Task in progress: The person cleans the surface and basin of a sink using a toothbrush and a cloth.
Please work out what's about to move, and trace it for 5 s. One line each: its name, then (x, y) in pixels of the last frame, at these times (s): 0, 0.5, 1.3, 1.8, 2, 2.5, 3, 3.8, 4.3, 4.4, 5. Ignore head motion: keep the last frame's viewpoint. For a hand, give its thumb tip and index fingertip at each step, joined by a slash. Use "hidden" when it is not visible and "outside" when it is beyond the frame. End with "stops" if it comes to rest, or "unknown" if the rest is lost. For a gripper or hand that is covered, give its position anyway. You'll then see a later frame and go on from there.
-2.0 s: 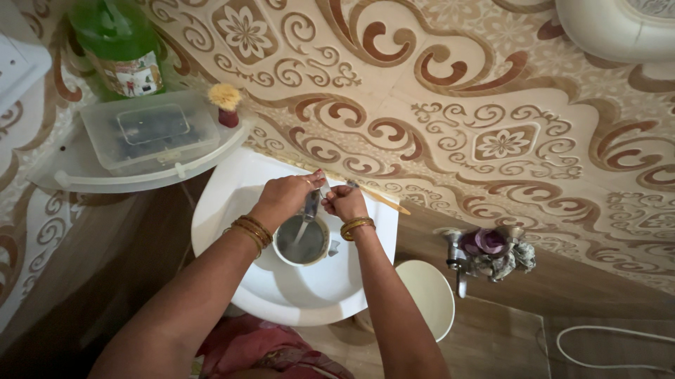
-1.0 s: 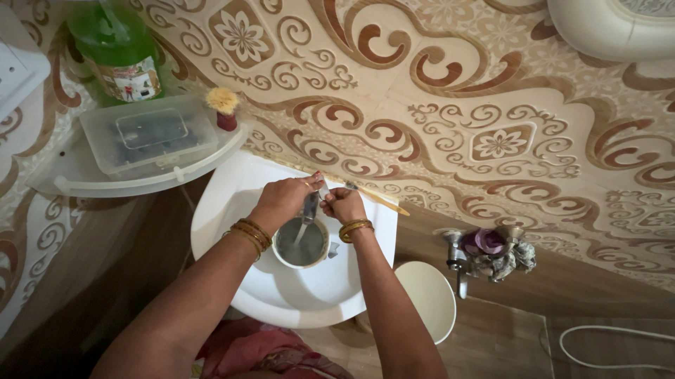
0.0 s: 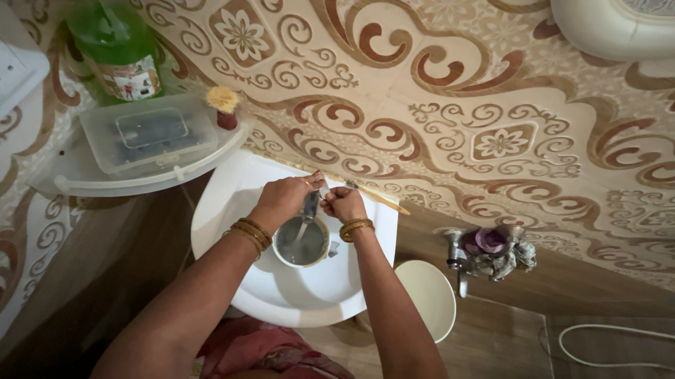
orange toothbrush: (381, 199) (381, 199) (381, 199) (379, 193) (378, 193) (371, 200) (344, 223) (331, 243) stops
left hand: (314, 190)/(323, 183) (310, 193)/(324, 182) (334, 187)/(320, 181) (337, 188)/(316, 189) (332, 188)/(314, 191) (326, 196)/(309, 190) (304, 278)/(291, 263) (285, 265)/(278, 257) (296, 259)/(294, 262) (293, 256)/(295, 254) (309, 266)/(293, 248)
right hand: (328, 193)/(325, 196) (330, 194)/(327, 197) (332, 195)/(332, 200) (371, 202)/(374, 192) (370, 201)/(373, 191) (371, 203)/(370, 198) (346, 231)/(346, 224) (323, 251)/(328, 255) (322, 250)/(325, 256) (323, 251)/(327, 257) (327, 255)/(327, 256)

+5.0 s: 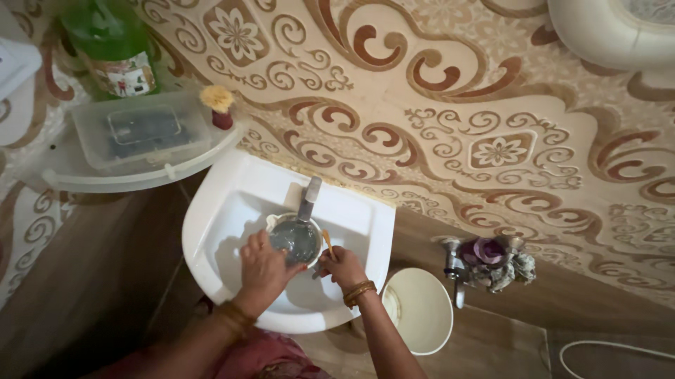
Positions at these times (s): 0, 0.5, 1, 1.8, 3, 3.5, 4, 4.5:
white plastic mug: (294, 241) (287, 246) (270, 247) (276, 196) (266, 202) (270, 203) (274, 201) (269, 197)
orange toothbrush: (330, 247) (336, 248) (333, 231) (328, 196) (323, 221) (327, 215) (330, 212) (329, 232)
left hand: (302, 269)/(287, 251) (282, 273)/(272, 263) (260, 288)/(249, 269) (270, 227)/(257, 210) (245, 201)/(252, 206) (245, 223)/(245, 210) (252, 227)/(249, 207) (254, 227)/(247, 204)
right hand: (322, 258)/(322, 259) (329, 257)/(329, 255) (339, 241)/(338, 239) (337, 204)/(340, 211) (334, 223)/(334, 224) (335, 215)/(337, 219) (337, 214)/(337, 219) (336, 234)/(336, 241)

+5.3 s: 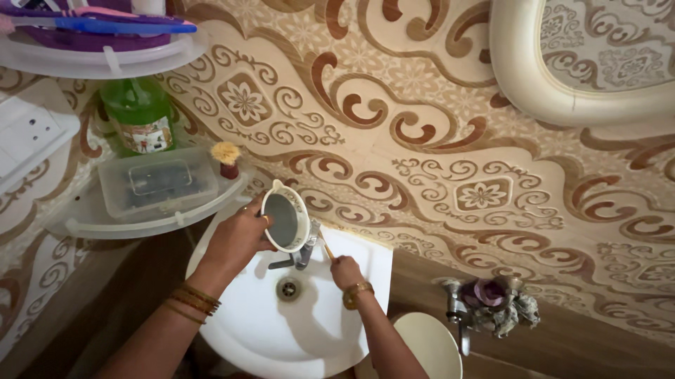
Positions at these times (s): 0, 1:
white plastic mug: (285, 218) (221, 272)
orange toothbrush: (328, 251) (314, 290)
left hand: (272, 246)/(268, 228) (224, 302)/(204, 280)
right hand: (333, 260)/(334, 264) (321, 303)/(320, 310)

